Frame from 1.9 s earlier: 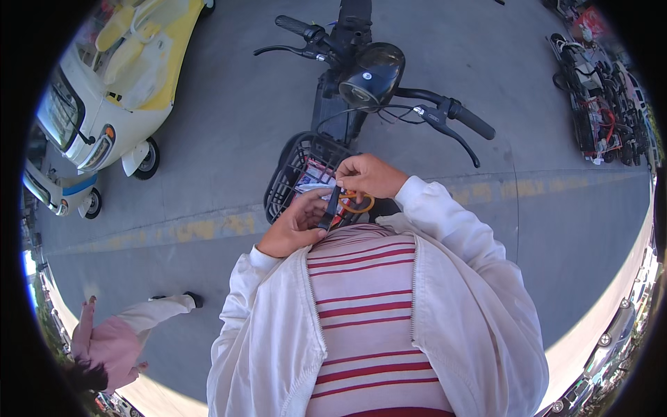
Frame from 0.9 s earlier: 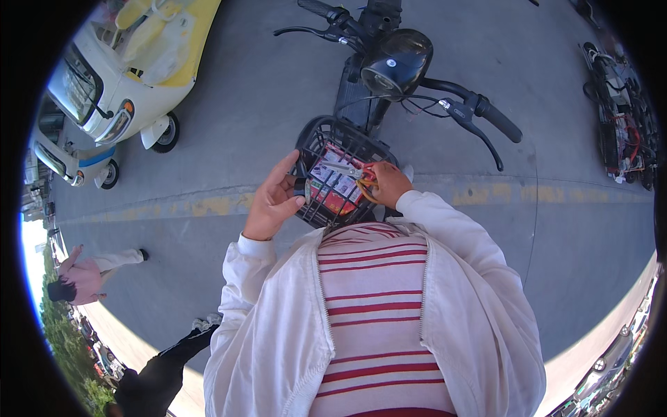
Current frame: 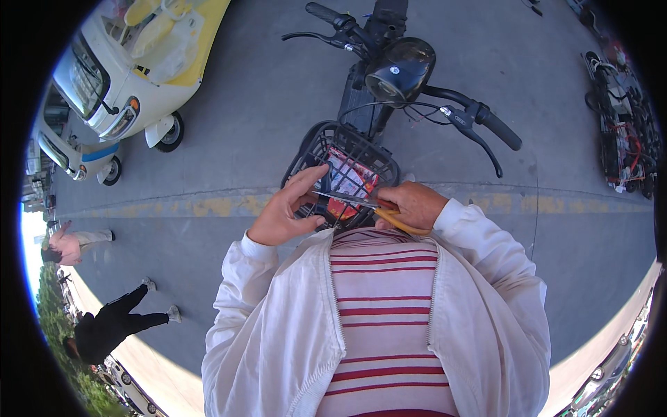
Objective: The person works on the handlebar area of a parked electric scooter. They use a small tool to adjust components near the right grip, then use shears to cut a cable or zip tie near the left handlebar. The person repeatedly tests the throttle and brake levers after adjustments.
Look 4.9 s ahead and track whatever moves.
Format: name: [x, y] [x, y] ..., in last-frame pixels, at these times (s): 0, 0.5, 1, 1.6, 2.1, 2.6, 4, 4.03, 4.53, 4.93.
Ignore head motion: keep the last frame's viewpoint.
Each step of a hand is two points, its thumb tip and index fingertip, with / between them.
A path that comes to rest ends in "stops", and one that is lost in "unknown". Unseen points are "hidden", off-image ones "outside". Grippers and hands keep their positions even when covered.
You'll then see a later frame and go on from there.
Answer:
orange-handled scissors: [373, 205] [352, 178] [354, 189] stops
roll of black electrical tape: [319, 207] [298, 191] [325, 218] [327, 217] hidden hidden hidden hidden hidden hidden
strip of black tape: [325, 180] [300, 171] [336, 189] [347, 186] [378, 170] [375, 171] [422, 129] [422, 128] [411, 124] [411, 122]
left hand: [321, 221]/[325, 166] [310, 211]/[296, 163] [323, 230]/[336, 182] [324, 228]/[337, 180] [337, 197]/[326, 169] [365, 172]/[369, 170] [408, 133]/[406, 120] [408, 133]/[406, 120] [408, 128]/[409, 119] [408, 127]/[409, 115]
right hand: [372, 228]/[387, 209] [359, 194]/[367, 179] [343, 169]/[339, 182] [351, 182]/[352, 180] [382, 169]/[379, 161] [383, 170]/[376, 150] [425, 131]/[419, 131] [425, 131]/[419, 131] [414, 128]/[410, 127] [413, 126]/[408, 123]

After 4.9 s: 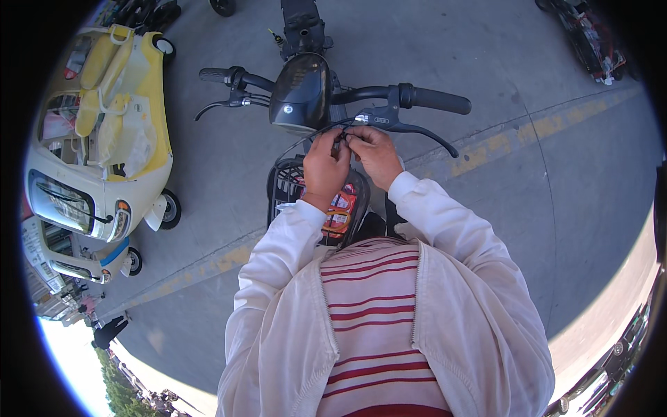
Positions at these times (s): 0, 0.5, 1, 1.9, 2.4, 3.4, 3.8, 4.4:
right hand: [348, 139]/[343, 137] [350, 139]/[347, 138] [355, 145]/[358, 144] [351, 137]/[348, 135] [356, 136]/[349, 132] [356, 141]/[354, 131] [358, 134]/[350, 126] [351, 137]/[348, 136]

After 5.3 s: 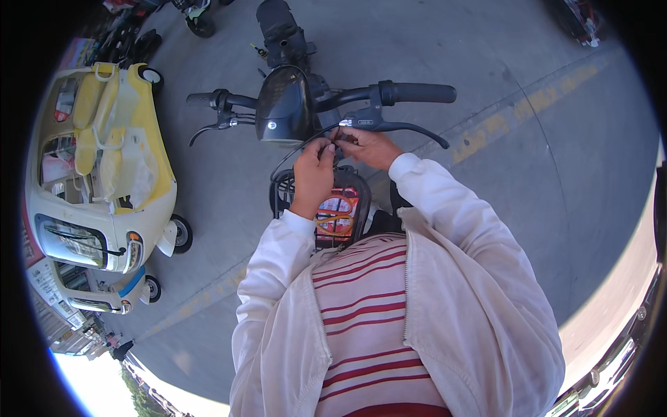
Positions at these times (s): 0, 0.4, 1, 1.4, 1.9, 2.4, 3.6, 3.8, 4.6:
right hand: [336, 143]/[334, 142] [339, 145]/[337, 140] [338, 136]/[335, 133] [343, 142]/[336, 143] [346, 151]/[345, 150] [342, 157]/[339, 152] [347, 141]/[346, 136] [346, 142]/[346, 137] [349, 150]/[348, 148]

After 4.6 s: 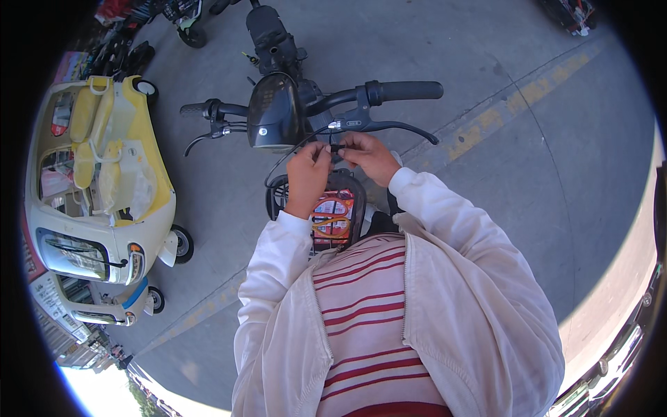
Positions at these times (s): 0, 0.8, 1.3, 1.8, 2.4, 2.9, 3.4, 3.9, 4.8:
right hand: [340, 153]/[339, 150] [334, 157]/[332, 151] [336, 145]/[334, 143] [340, 144]/[340, 141] [345, 141]/[343, 140] [339, 151]/[340, 151] [328, 149]/[328, 150] [329, 145]/[329, 141] [342, 145]/[345, 144]

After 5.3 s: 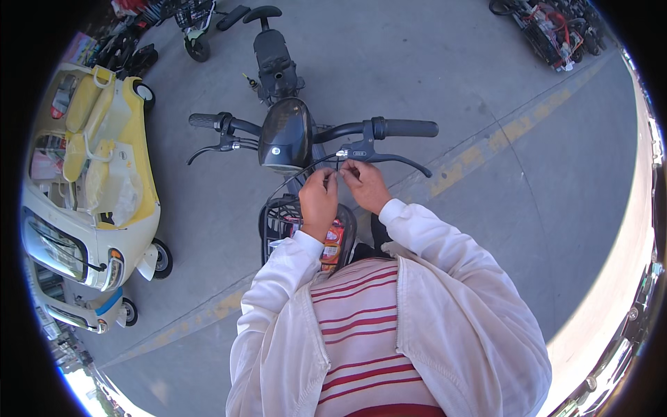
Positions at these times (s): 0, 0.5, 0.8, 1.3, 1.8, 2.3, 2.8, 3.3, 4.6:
thin black brake-lever wire: [338, 168] [338, 170] [337, 170] [336, 169] [336, 169] [331, 171] [329, 172] stops
right hand: [342, 173]/[345, 170] [342, 175]/[343, 172] [342, 174]/[343, 173] [343, 173]/[344, 173] [343, 173]/[342, 171] [331, 183]/[332, 182] [336, 180]/[340, 175] [337, 176]/[335, 167] [330, 179]/[328, 173]

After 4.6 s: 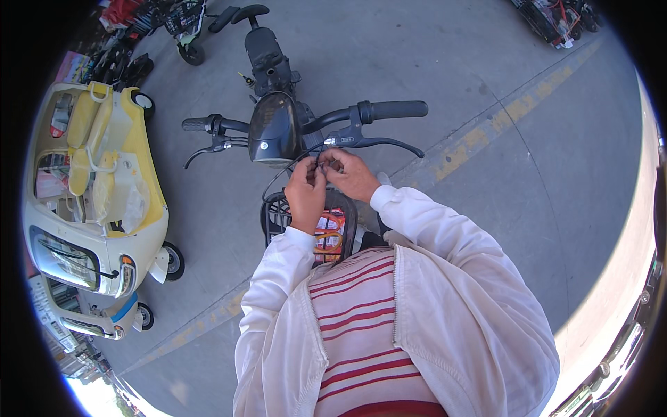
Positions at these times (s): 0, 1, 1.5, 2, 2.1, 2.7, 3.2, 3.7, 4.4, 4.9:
right hand: [323, 169]/[322, 163] [329, 165]/[331, 163] [332, 169]/[332, 174] [332, 173]/[331, 165] [331, 171]/[332, 164] [331, 174]/[331, 166] [322, 167]/[325, 169] [327, 174]/[324, 164] [331, 171]/[332, 169] [331, 168]/[332, 162]

